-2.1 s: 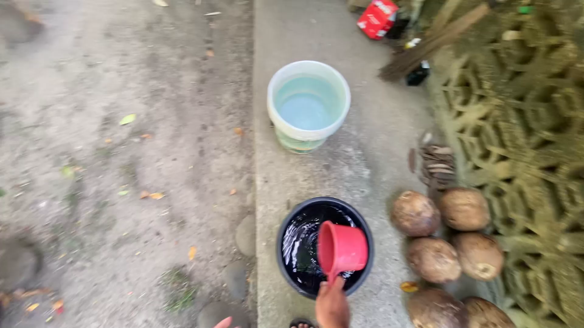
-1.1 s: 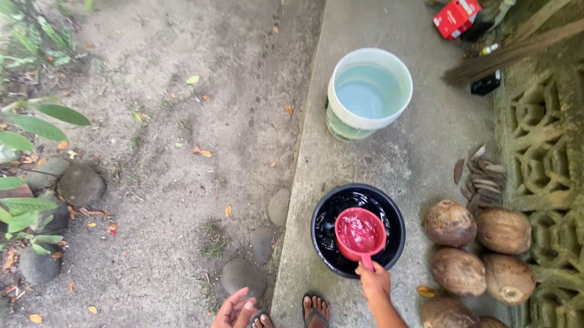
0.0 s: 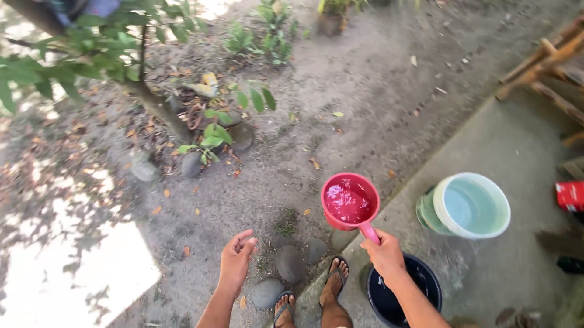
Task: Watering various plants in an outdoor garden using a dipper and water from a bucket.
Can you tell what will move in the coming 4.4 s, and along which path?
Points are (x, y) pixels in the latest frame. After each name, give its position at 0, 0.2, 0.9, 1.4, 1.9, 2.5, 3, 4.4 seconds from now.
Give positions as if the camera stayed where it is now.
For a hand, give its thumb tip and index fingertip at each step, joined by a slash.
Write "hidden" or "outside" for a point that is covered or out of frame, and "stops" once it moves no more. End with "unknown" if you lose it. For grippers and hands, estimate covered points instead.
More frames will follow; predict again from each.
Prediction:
red plastic dipper: (350, 202) (345, 191) (308, 137) (246, 95) (209, 68) (181, 47) (182, 46) (205, 32)
left hand: (253, 240)/(252, 232) (249, 247)/(247, 238) (237, 235)/(233, 230) (163, 196)/(162, 193) (128, 163)/(129, 162) (142, 136)/(142, 138) (137, 138)/(138, 141) (133, 139)/(135, 143)
right hand: (363, 243)/(361, 239) (364, 229)/(359, 220) (331, 162)/(327, 159) (268, 120)/(265, 117) (227, 89)/(227, 90) (202, 61)/(205, 63) (202, 55)/(204, 57) (215, 38)/(217, 42)

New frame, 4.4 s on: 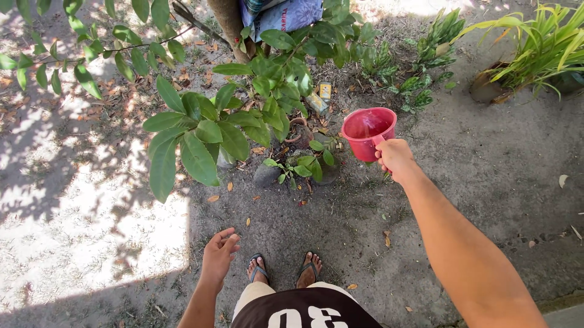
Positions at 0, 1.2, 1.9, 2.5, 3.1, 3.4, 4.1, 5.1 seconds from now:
red plastic dipper: (370, 134) (364, 122) (355, 99) (340, 116) (332, 110) (344, 134) (331, 90) (336, 82)
left hand: (234, 236)/(234, 231) (231, 242)/(231, 237) (229, 243)/(229, 238) (227, 248)/(227, 242) (229, 247)/(229, 242) (229, 248)/(229, 243) (226, 250)/(227, 245) (225, 251)/(225, 247)
right hand: (378, 146)/(379, 154) (368, 125)/(370, 138) (370, 117)/(363, 116) (343, 124)/(342, 129) (350, 124)/(346, 127) (355, 143)/(355, 146) (344, 101)/(340, 102) (332, 104)/(331, 99)

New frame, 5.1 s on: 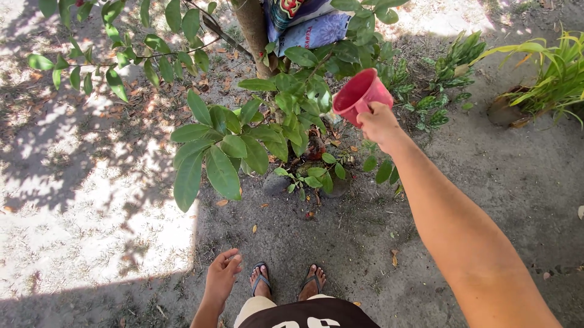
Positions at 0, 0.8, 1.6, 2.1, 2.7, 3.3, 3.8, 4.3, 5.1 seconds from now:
red plastic dipper: (362, 98) (375, 133) (411, 138) (420, 118) (414, 134) (371, 97) (396, 141) (376, 118) (394, 157)
left hand: (238, 258)/(238, 253) (241, 255)/(241, 250) (235, 257)/(235, 252) (237, 263)/(236, 259) (247, 248)/(247, 243) (227, 269)/(227, 264) (237, 262)/(237, 258) (237, 271)/(238, 266) (240, 265)/(240, 261)
right hand: (357, 120)/(356, 115) (372, 156)/(369, 151) (415, 156)/(412, 153) (409, 143)/(410, 136) (416, 152)/(414, 144) (358, 127)/(358, 114) (402, 156)/(398, 153) (361, 146)/(360, 142) (381, 180)/(379, 173)

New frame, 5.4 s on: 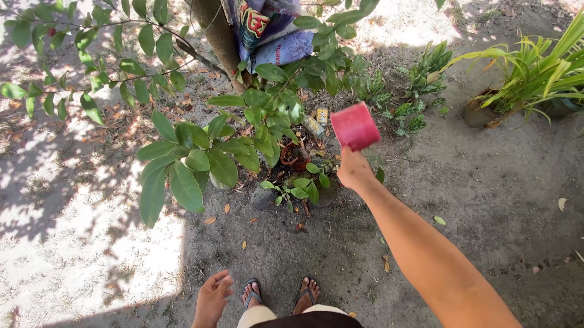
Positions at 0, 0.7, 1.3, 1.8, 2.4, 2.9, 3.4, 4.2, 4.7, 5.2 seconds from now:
red plastic dipper: (355, 128) (434, 234) outside outside outside outside outside outside outside outside
left hand: (228, 279)/(227, 274) (235, 238)/(237, 233) (319, 260)/(321, 254) (413, 316)/(415, 309) (484, 311)/(481, 306) outside/(519, 327) outside outside outside outside
right hand: (346, 167)/(348, 153) (421, 254)/(415, 244) outside outside outside outside outside outside outside outside

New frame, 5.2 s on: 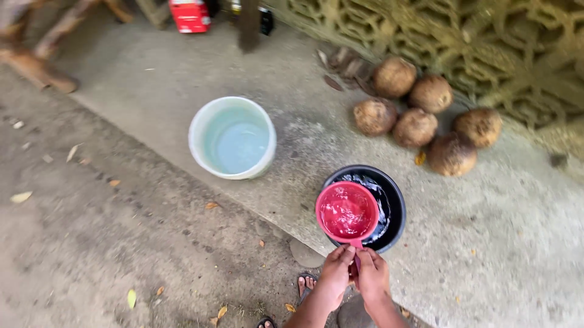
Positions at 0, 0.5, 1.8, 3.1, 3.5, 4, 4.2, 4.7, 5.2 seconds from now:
red plastic dipper: (347, 213) (201, 300) outside hidden hidden outside hidden hidden hidden
left hand: (352, 251)/(359, 252) outside outside outside outside outside outside outside outside
right hand: (363, 253)/(354, 261) outside outside outside outside outside outside outside unknown

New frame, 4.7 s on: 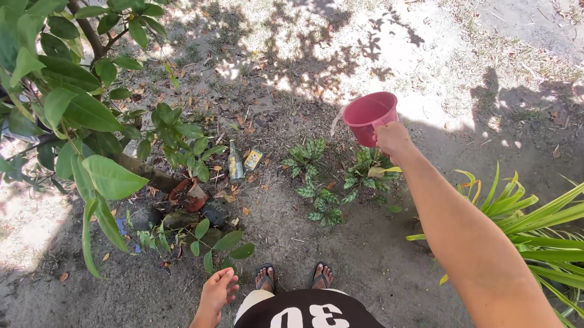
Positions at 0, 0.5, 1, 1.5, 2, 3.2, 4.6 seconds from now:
red plastic dipper: (371, 119) (378, 117) (373, 115) (398, 120) (442, 148) (467, 146) (481, 129)
left hand: (230, 272)/(232, 271) (233, 267)/(236, 265) (233, 269)/(235, 268) (241, 261)/(243, 260) (250, 256)/(252, 255) (258, 252)/(259, 253) (257, 257)/(257, 258)
right hand: (379, 130)/(374, 136) (388, 133)/(386, 140) (381, 129)/(377, 135) (409, 136)/(406, 143) (446, 160)/(443, 167) (473, 159)/(466, 163) (478, 136)/(478, 143)

